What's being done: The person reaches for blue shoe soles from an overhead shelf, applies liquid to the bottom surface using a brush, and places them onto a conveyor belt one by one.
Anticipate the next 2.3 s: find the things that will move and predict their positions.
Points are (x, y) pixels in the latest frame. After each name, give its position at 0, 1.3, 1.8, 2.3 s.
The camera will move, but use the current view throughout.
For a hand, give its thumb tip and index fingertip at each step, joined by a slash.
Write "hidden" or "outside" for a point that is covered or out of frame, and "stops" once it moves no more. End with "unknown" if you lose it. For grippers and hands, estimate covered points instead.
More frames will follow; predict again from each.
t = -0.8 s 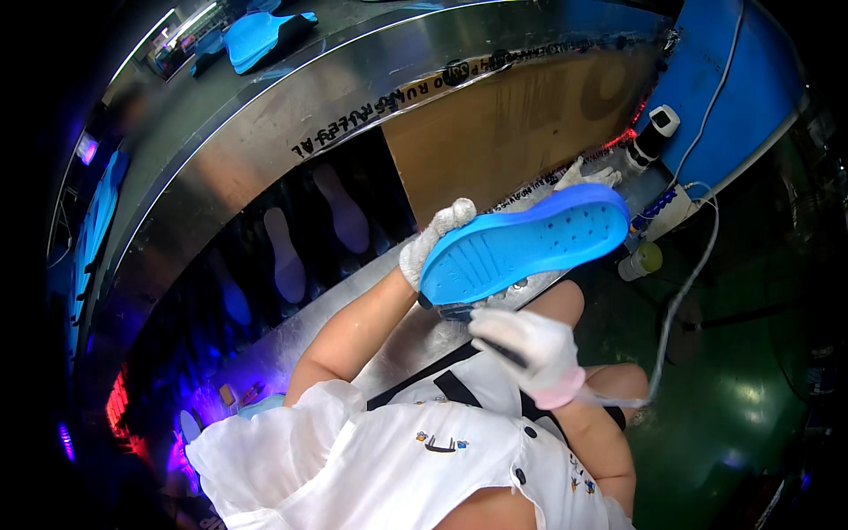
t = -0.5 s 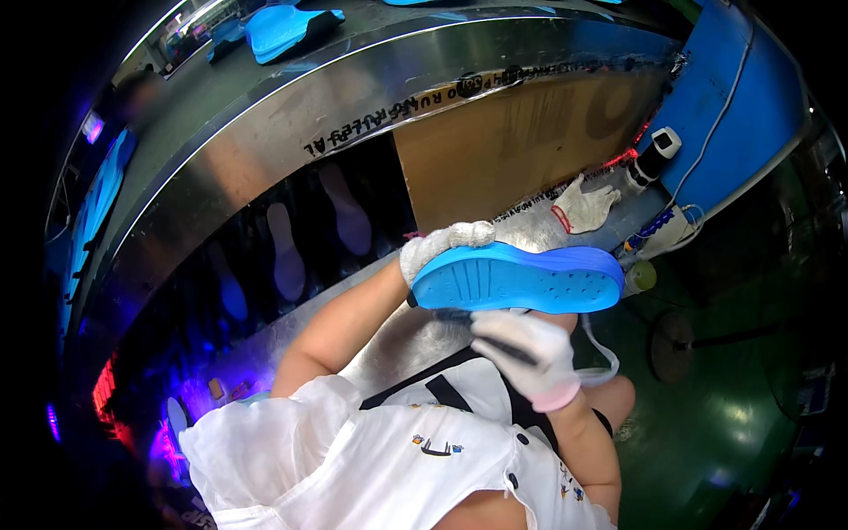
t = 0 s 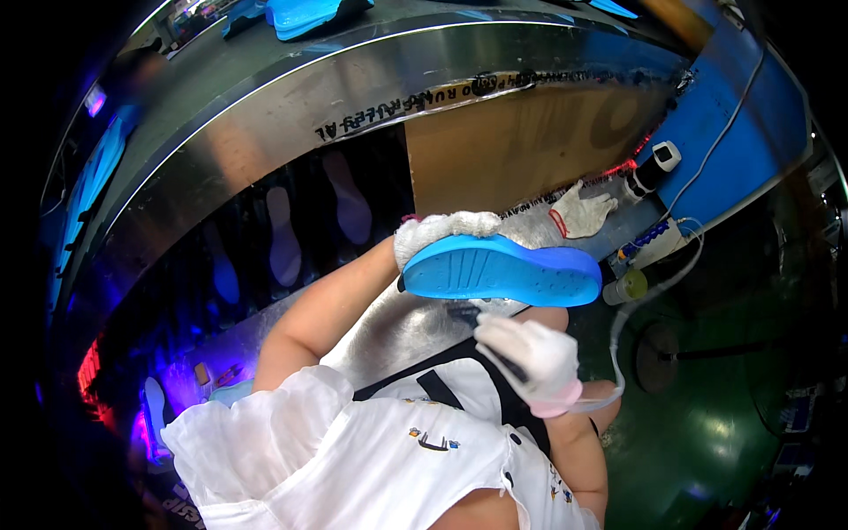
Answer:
blue shoe sole: (501, 272) (239, 108) (198, 59) (198, 59)
black brush with feed tube: (506, 360) (568, 319) (558, 304) (543, 306)
left hand: (479, 210)/(495, 245) (142, 159)/(244, 79) (232, 140)/(191, 102) (98, 168)/(96, 158)
right hand: (499, 349)/(490, 325) (555, 336)/(577, 311) (548, 317)/(560, 292) (532, 317)/(541, 294)

